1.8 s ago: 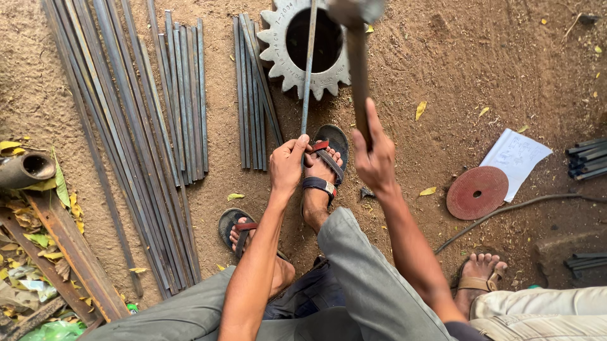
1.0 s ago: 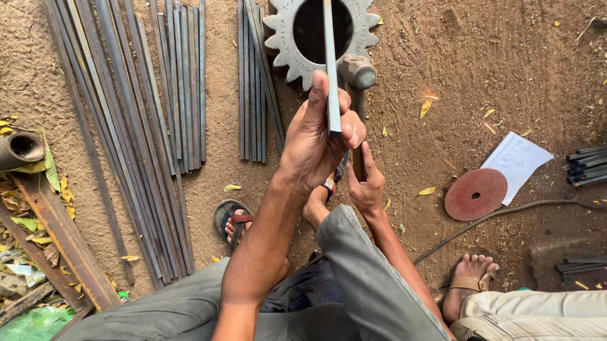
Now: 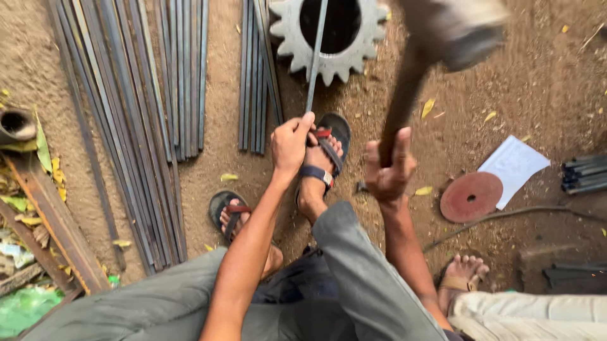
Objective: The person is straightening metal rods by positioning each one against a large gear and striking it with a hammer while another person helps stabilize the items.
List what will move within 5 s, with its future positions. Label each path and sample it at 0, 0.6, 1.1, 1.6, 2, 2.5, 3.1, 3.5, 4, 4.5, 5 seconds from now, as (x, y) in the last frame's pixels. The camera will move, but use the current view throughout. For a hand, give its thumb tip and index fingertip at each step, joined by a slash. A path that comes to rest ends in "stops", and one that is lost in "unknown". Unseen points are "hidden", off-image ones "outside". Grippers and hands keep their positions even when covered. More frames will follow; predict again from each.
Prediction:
hammer with wooden handle: (415, 71) (348, 102) (343, 91) (340, 83) (345, 103) (349, 102) (347, 101) (348, 100) (377, 84) (352, 85) (347, 86)
square steel rod: (317, 49) (311, 58) (307, 39) (304, 41) (183, 76) stops
square steel rod: hidden hidden hidden hidden hidden hidden (251, 67) (268, 74) (301, 129) (298, 131) (295, 129)
left hand: (308, 111)/(312, 126) (309, 109)/(336, 114) (290, 77)/(327, 90) (284, 76)/(329, 88) (273, 123)/(272, 130) (207, 129)/(181, 117) (253, 138)/(247, 133) (282, 157)/(277, 129) (289, 202)/(287, 183) (286, 198)/(279, 184) (283, 192)/(284, 180)
right hand: (375, 144)/(407, 126) (344, 159)/(359, 135) (339, 157)/(353, 135) (339, 158)/(351, 135) (339, 159)/(355, 135) (342, 157)/(357, 134) (341, 157)/(357, 134) (341, 156)/(363, 126) (364, 128)/(388, 95) (349, 131)/(368, 92) (346, 125)/(363, 85)

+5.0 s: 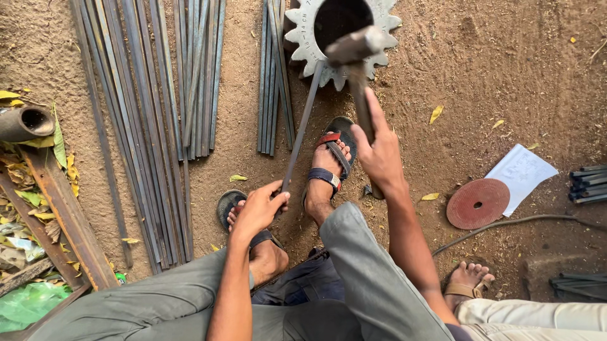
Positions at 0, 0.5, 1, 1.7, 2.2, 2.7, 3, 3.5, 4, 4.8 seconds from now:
hammer with wooden handle: (358, 90) (370, 96) (373, 97) (360, 59) (363, 51) (361, 113) (361, 104) (449, 68) (378, 103) (373, 112)
square steel rod: (303, 131) (337, 73) (352, 46) (328, 62) (326, 74) (342, 60) (339, 45) (321, 66) (329, 76) (339, 51)
left hand: (288, 193)/(289, 181) (328, 130)/(343, 126) (333, 78)/(373, 69) (323, 105)/(327, 127) (318, 133)/(322, 151) (328, 106)/(370, 114) (323, 73)/(375, 79) (311, 134)/(317, 147) (323, 139)/(340, 150) (315, 86)/(346, 124)
right hand: (355, 129)/(374, 90) (360, 133)/(382, 101) (360, 137)/(382, 106) (360, 103)/(386, 62) (361, 88)/(386, 54) (346, 150)/(365, 123) (346, 147)/(350, 132) (392, 117)/(437, 100) (362, 143)/(383, 117) (357, 152)/(378, 127)

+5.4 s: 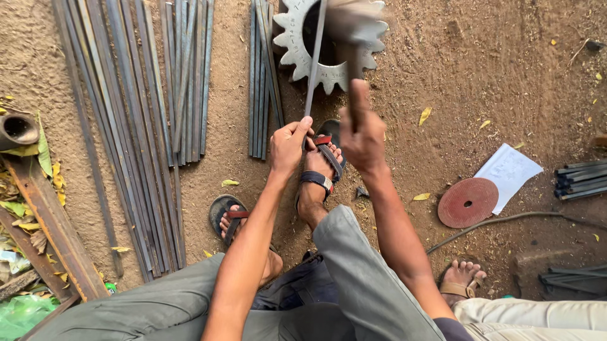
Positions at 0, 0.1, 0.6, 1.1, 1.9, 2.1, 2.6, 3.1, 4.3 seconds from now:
hammer with wooden handle: (355, 62) (342, 76) (353, 113) (357, 107) (359, 102) (377, 105) (364, 92) (381, 138) (367, 131)
square steel rod: (316, 59) (313, 58) (327, 48) (330, 43) (344, 47) (336, 58) (324, 52) (317, 56) (305, 65)
left hand: (307, 120)/(311, 137) (306, 120)/(311, 136) (313, 89)/(353, 99) (313, 81)/(353, 91) (322, 81)/(351, 118) (338, 106)/(334, 139) (313, 110)/(312, 131) (307, 109)/(307, 130) (302, 104)/(303, 125)
right hand: (345, 113)/(362, 82) (336, 122)/(352, 91) (345, 148)/(360, 126) (343, 152)/(361, 127) (347, 150)/(349, 135) (366, 147)/(390, 122) (351, 134)/(373, 108) (361, 160)/(371, 151) (322, 163)/(330, 160)

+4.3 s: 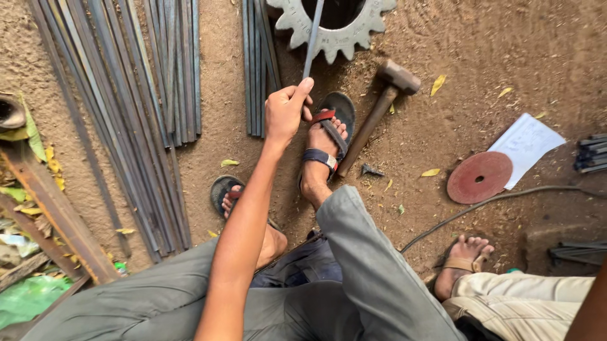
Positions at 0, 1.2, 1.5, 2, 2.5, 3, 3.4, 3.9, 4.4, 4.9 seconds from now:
hammer with wooden handle: (379, 109) (379, 109) (379, 109) (383, 112) (385, 111) (435, 64) (363, 65) outside outside outside
square steel rod: (314, 33) (318, 26) (331, 25) (333, 5) (329, 6) (321, 15) (315, 26) (313, 37) (376, 29) (336, 30)
left hand: (310, 79)/(311, 103) (313, 81)/(315, 104) (319, 104)/(324, 114) (318, 49)/(356, 62) (309, 43)/(347, 64) (316, 88)/(318, 107) (311, 101)/(320, 116) (298, 122)/(310, 136) (322, 58)/(315, 19) (310, 124)/(302, 115)
right hand: (331, 143)/(340, 140) (361, 143)/(363, 145) (432, 118)/(430, 122) (353, 141)/(373, 137) (358, 143)/(371, 136) (385, 118)/(435, 86) (356, 123)/(387, 84) (360, 30)/outside (418, 92)/(479, 33) (517, 129)/outside

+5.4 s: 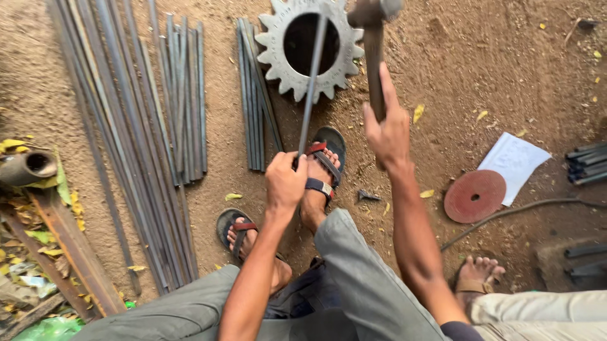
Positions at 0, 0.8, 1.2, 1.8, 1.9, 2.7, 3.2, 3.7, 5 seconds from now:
hammer with wooden handle: (375, 57) (357, 110) (358, 110) (345, 95) (357, 107) (341, 124) (340, 114) (339, 117) (350, 111)
square steel rod: (312, 87) (316, 63) (321, 65) (313, 75) (310, 72) (302, 59) (297, 61) (293, 64) (261, 78)
left hand: (302, 161)/(296, 158) (304, 102)/(337, 103) (306, 102)/(338, 117) (310, 141)/(314, 151) (306, 140)/(313, 153) (294, 93)/(334, 93) (282, 87)/(317, 116) (274, 82)/(309, 122) (266, 148)/(260, 159)
right hand: (366, 109)/(386, 68) (347, 150)/(367, 117) (347, 162)/(371, 134) (346, 144)/(361, 117) (348, 157)/(367, 134) (337, 167)/(351, 144) (338, 166)/(351, 142) (338, 164)/(351, 143) (346, 162)/(363, 136)

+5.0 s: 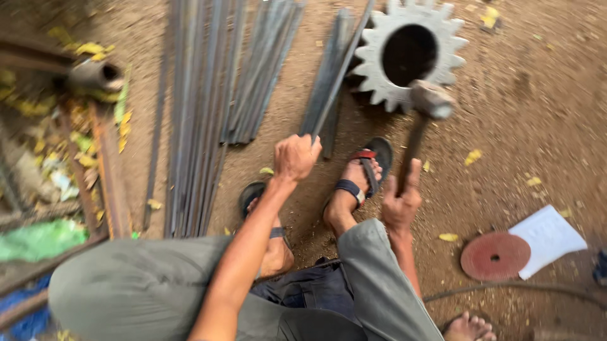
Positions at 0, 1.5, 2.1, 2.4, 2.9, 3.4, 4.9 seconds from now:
hammer with wooden handle: (417, 133) (416, 130) (408, 138) (394, 161) (379, 160) (417, 136) (398, 135)
square steel rod: (341, 71) (260, 71) hidden hidden hidden hidden hidden
square steel rod: hidden hidden (334, 96) (322, 93) (314, 143) (326, 135) (350, 122)
left hand: (319, 139)/(308, 148) (284, 117)/(267, 98) (328, 143)/(318, 136) (310, 123)/(305, 124) (286, 169)/(274, 162) (289, 173)/(285, 176) (316, 168)/(313, 167)
right hand: (391, 180)/(419, 161) (395, 175)/(420, 156) (386, 183)/(412, 165) (376, 199)/(398, 180) (367, 203)/(390, 183) (403, 150)/(408, 137) (391, 149)/(397, 140)

